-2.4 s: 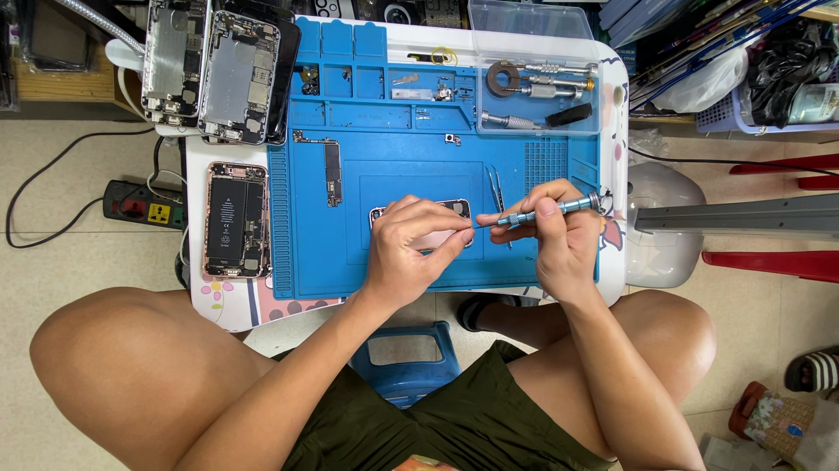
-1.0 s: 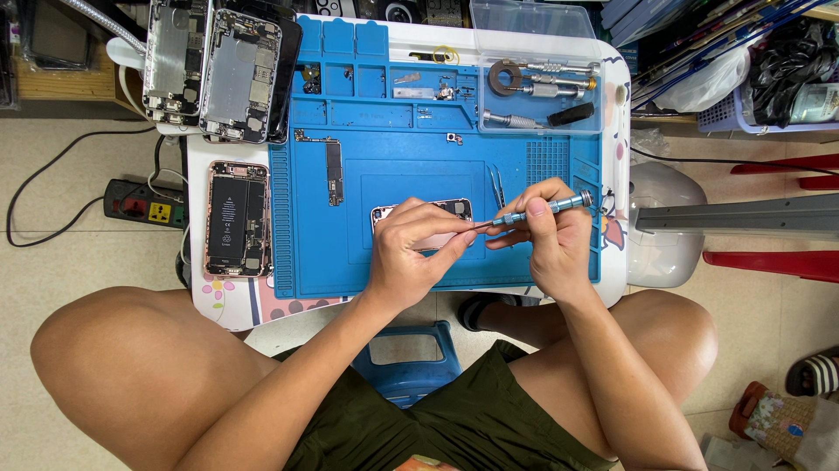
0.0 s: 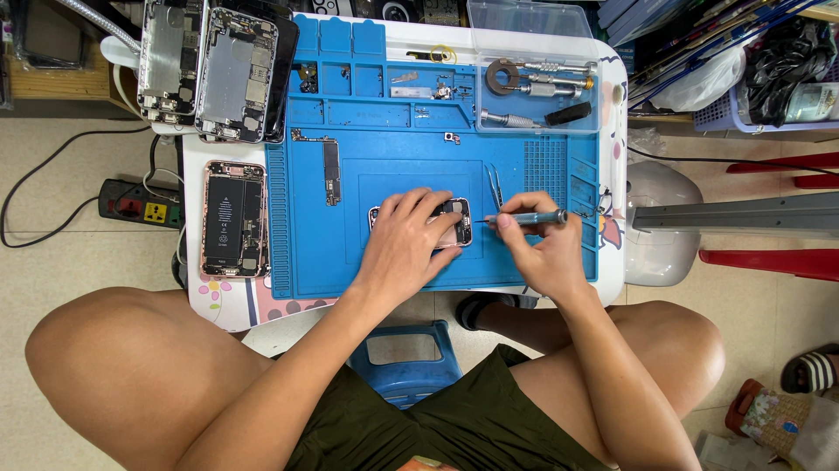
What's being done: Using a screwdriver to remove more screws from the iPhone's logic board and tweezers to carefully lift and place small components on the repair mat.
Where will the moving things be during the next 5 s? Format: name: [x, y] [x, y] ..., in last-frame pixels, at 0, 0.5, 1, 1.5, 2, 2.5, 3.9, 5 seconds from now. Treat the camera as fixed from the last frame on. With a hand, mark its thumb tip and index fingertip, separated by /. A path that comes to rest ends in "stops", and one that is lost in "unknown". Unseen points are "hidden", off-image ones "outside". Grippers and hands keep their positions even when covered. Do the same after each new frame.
blue precision screwdriver: [527, 218] [506, 229] [502, 228] [498, 227] [496, 215] [470, 222] stops
right hand: [501, 213]/[506, 212] [480, 223]/[483, 224] [479, 223]/[482, 224] [477, 225]/[478, 225] [477, 224]/[494, 199] [473, 216]/[471, 216] [477, 218]/[474, 211] [483, 221]/[483, 218]

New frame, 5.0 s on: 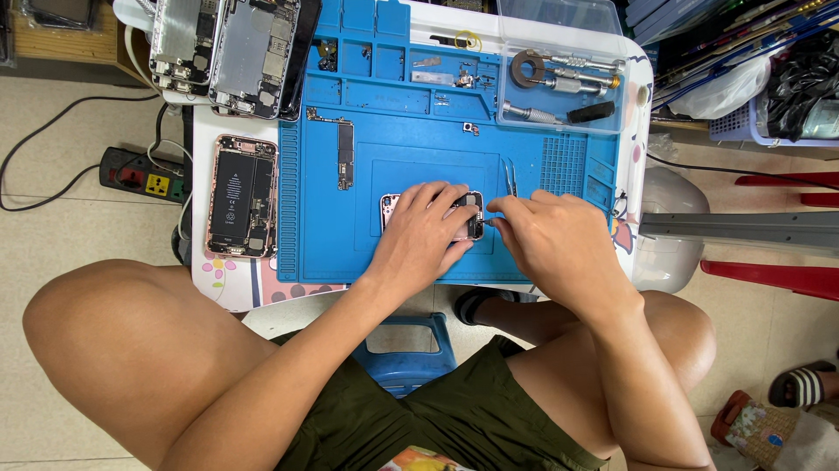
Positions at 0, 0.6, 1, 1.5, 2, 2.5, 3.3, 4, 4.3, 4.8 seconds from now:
right hand: [504, 216]/[503, 213] [496, 211]/[494, 199] [501, 211]/[501, 211] [495, 214]/[499, 206] [491, 220]/[498, 223] [498, 218]/[499, 214] [503, 220]/[498, 207] [500, 218]/[503, 218] stops

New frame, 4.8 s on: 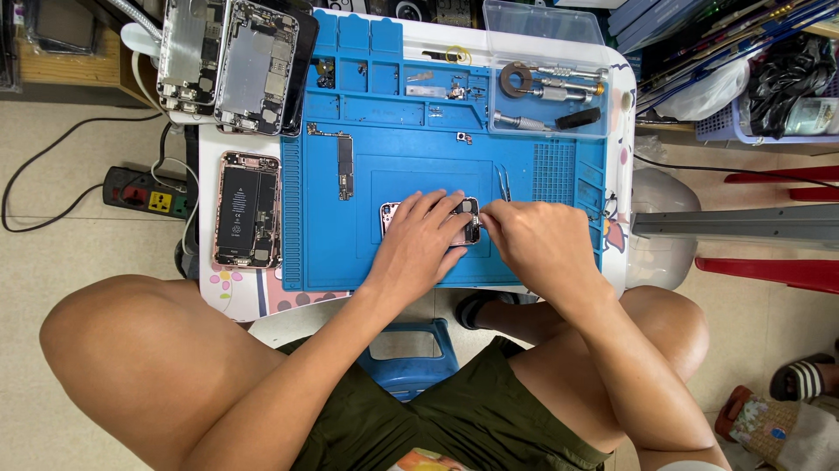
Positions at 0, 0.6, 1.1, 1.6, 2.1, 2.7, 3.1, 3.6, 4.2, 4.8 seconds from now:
blue precision screwdriver: hidden [559, 201] [595, 180] [569, 161] [566, 157] [560, 167] stops
curved metal tweezers: [505, 184] [505, 184] [505, 184] [505, 184] [505, 184] [509, 185] [499, 156] [458, 126] [456, 128] [517, 215]
tiny metal bracket: hidden hidden hidden hidden hidden hidden hidden [435, 116] [435, 116] [465, 193]
left hand: [463, 251]/[468, 218] [462, 247]/[470, 221] [469, 243]/[474, 228] [467, 244]/[474, 225] [455, 248]/[474, 221] [423, 242]/[445, 217] [425, 243]/[445, 218] [427, 242]/[436, 227] [426, 243]/[437, 222] [463, 212]/[464, 194]
right hand: [497, 215]/[499, 225] [558, 190]/[554, 183] [590, 179]/[591, 163] [568, 167]/[575, 152] [557, 157]/[575, 144] [495, 191]/[511, 197] [488, 166]/[494, 163] [467, 132]/[466, 127] [471, 131]/[467, 126] [500, 215]/[497, 205]

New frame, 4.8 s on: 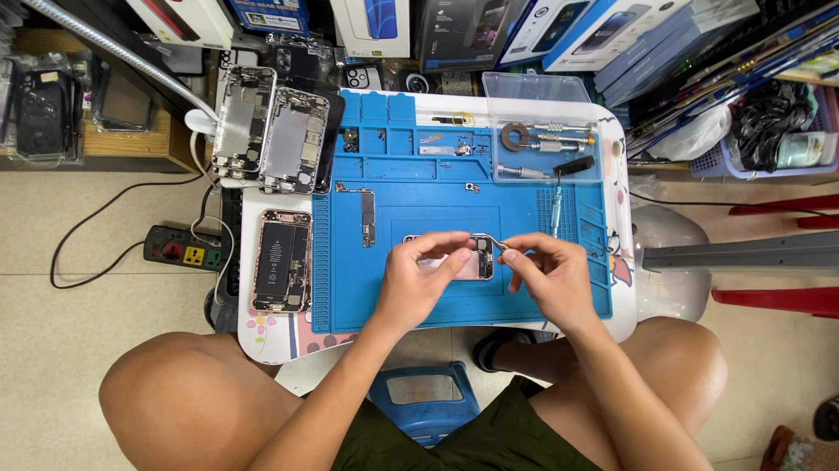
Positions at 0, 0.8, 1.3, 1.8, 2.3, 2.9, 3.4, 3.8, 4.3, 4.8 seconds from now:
curved metal tweezers: [518, 253] [525, 272] [519, 283] [513, 283] [518, 281] [518, 278] [522, 278] [530, 277] [507, 281] [505, 280]
tiny metal bracket: [473, 237] [490, 262] [487, 267] [482, 265] [487, 265] [487, 269] [486, 266] [486, 260] hidden hidden
left hand: [472, 254]/[473, 238] [485, 261]/[493, 257] [492, 274]/[502, 266] [482, 267]/[491, 263] [478, 266]/[489, 264] [483, 269]/[490, 267] [484, 269]/[489, 265] [477, 266]/[488, 262] [463, 265]/[488, 255] [462, 268]/[487, 256]
right hand: [506, 255]/[503, 246] [515, 269]/[509, 264] [530, 281]/[519, 286] [524, 281]/[517, 285] [527, 275]/[523, 278] [519, 276]/[515, 277] [514, 275]/[511, 271] [525, 276]/[526, 272] [516, 280]/[511, 281] [512, 279]/[508, 282]

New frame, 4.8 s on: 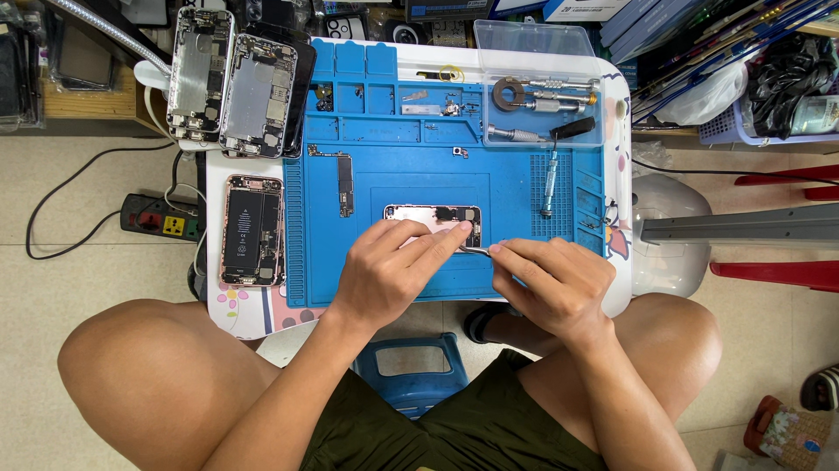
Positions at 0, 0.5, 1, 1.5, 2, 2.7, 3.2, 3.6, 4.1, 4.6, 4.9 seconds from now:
curved metal tweezers: [490, 253] [489, 251] [497, 283] [500, 252] [486, 239] [473, 235] [478, 238] [521, 217] [502, 228] [496, 249] [482, 241]
pink iPhone housing without battery: [433, 229] [433, 229] [433, 229] [434, 229] [427, 208] [426, 206] [427, 206] [432, 214] stops
tiny metal bracket: hidden hidden [460, 263] [469, 243] [457, 229] [441, 223] [443, 224] hidden hidden hidden hidden
left hand: [443, 240]/[470, 227] [446, 241]/[468, 226] [431, 259]/[438, 224] [425, 251]/[435, 228] [420, 223]/[425, 220] [426, 220]/[425, 225] [425, 219]/[426, 225] [428, 213]/[424, 227] [431, 213]/[443, 212] [429, 216]/[440, 214] [428, 216]/[436, 216]
right hand: [498, 252]/[493, 255] [498, 251]/[490, 254] [509, 289]/[500, 292] [511, 253]/[505, 254] [489, 238]/[483, 239] [474, 234]/[469, 237] [476, 235]/[470, 237] [523, 216]/[521, 209] [475, 220]/[473, 209] [486, 245]/[483, 243] [469, 232]/[467, 232]

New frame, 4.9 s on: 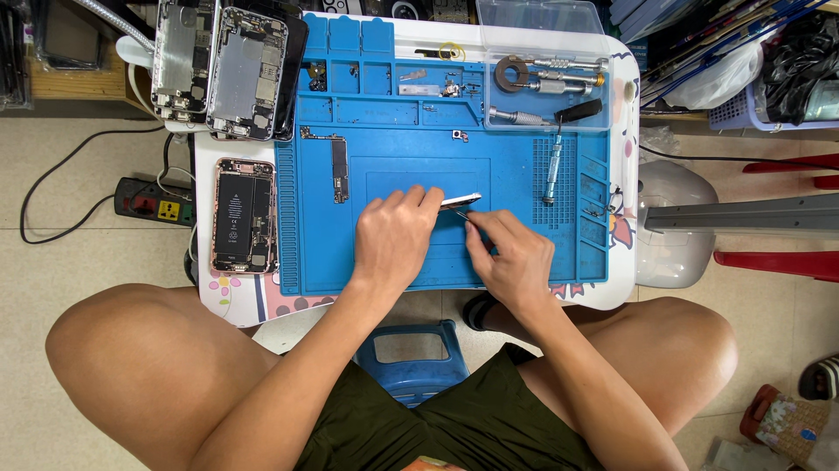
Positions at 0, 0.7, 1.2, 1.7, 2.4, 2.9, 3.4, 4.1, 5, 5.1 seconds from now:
blue precision screwdriver: [553, 166] [553, 166] [553, 166] [553, 166] [553, 166] [553, 166] [553, 166] [553, 166] [553, 166] [537, 153]
curved metal tweezers: [481, 229] [478, 231] [478, 231] [478, 231] [481, 229] [481, 229] [481, 228] [524, 208] [510, 223] [510, 223]
left hand: [426, 203]/[435, 203] [424, 205]/[434, 207] [428, 208]/[436, 202] [433, 212]/[436, 197] [436, 212]/[435, 198] [435, 213]/[436, 201] [437, 212]/[436, 201] [436, 218]/[436, 200] [461, 215]/[458, 191] [457, 213]/[457, 197]
right hand: [469, 220]/[466, 220] [468, 220]/[466, 222] [469, 220]/[466, 220] [469, 220]/[466, 219] [472, 222]/[470, 220] [471, 220]/[468, 220] [471, 220]/[467, 219] [522, 206]/[524, 184] [538, 176]/[543, 154] [533, 171]/[529, 164]

